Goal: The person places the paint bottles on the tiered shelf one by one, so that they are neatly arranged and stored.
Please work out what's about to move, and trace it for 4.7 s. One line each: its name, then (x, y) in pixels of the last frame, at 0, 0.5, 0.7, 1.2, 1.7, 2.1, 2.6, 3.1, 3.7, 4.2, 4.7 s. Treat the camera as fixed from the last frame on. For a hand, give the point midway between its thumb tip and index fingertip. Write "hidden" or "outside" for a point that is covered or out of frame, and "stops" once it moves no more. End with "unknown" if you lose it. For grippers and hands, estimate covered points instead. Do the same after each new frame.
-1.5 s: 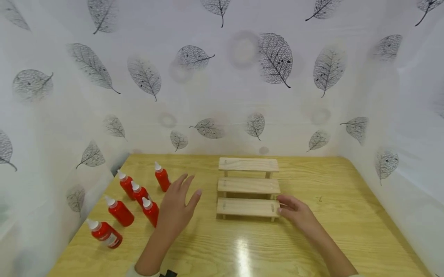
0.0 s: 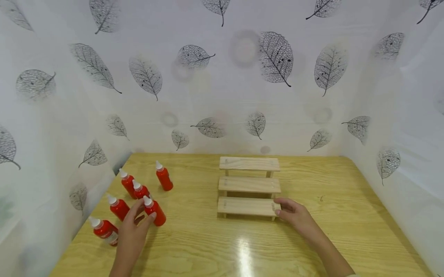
red paint bottle with white cap: (155, 212) (156, 210) (160, 204) (183, 183) (204, 163) (218, 151) (227, 150) stops
left hand: (149, 205) (150, 202) (155, 195) (179, 175) (200, 154) (216, 141) (227, 140) (225, 143) (181, 159) (162, 164) (161, 169)

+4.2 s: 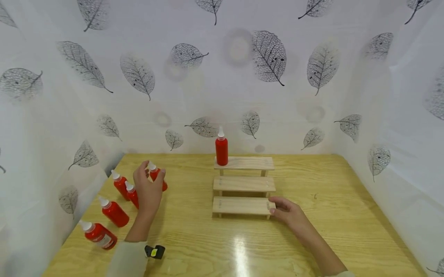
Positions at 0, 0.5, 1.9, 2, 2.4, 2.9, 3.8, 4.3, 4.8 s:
red paint bottle with white cap: (157, 177) (158, 177) (197, 175) (201, 174) (217, 170) (235, 158) (245, 149) stops
left hand: (155, 165) (155, 170) (195, 168) (200, 167) (218, 162) (237, 150) (246, 139) (241, 143) (209, 161)

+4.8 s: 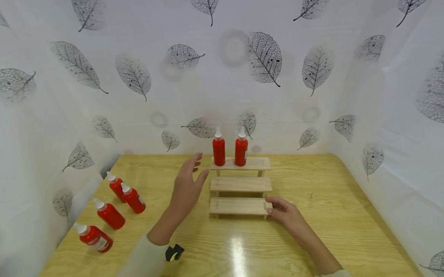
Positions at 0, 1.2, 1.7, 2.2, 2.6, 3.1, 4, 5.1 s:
red paint bottle with white cap: (134, 199) (133, 198) (137, 197) (143, 197) (161, 192) (186, 182) (217, 171) (217, 171)
left hand: (205, 161) (127, 187) (132, 189) (137, 188) (155, 183) (182, 173) (217, 160) (189, 174)

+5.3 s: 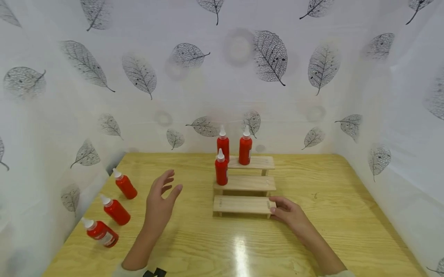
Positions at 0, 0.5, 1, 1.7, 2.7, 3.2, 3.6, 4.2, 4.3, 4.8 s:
red paint bottle with white cap: (102, 233) (102, 233) (102, 233) (103, 233) (102, 233) (110, 226) (135, 212) (178, 195) (184, 193) (216, 185)
left hand: (178, 179) (139, 195) (94, 216) (85, 220) (92, 222) (98, 215) (128, 203) (176, 187) (183, 185) (217, 178)

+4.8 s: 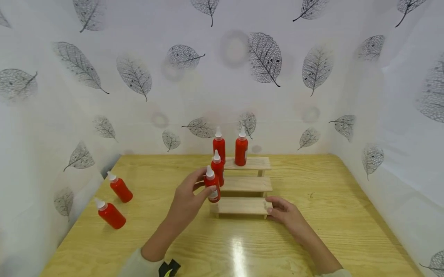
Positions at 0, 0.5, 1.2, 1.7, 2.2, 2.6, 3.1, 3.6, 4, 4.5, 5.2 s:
red paint bottle with white cap: (212, 186) (229, 181) (241, 175) (241, 171) stops
red paint bottle with white cap: (111, 215) (111, 215) (111, 215) (111, 215) (111, 215) (111, 215) (111, 215) (111, 215) (111, 214) (128, 208) (176, 194)
left hand: (213, 179) (230, 175) (244, 168) (243, 162) (240, 166) (207, 184) (139, 196) (96, 204) (99, 205) (119, 199) (173, 187)

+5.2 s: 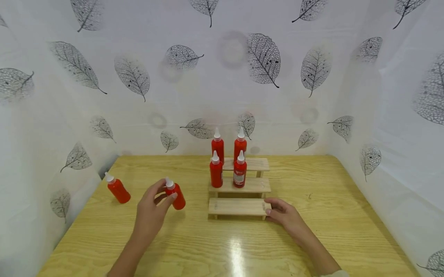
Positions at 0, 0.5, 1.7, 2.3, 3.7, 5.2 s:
red paint bottle with white cap: (175, 195) (206, 191) (216, 192) stops
red paint bottle with white cap: (118, 189) (118, 189) (118, 189) (118, 189) (126, 191) (219, 213)
left hand: (171, 188) (206, 184) (191, 184) (129, 178) (118, 182) (218, 205)

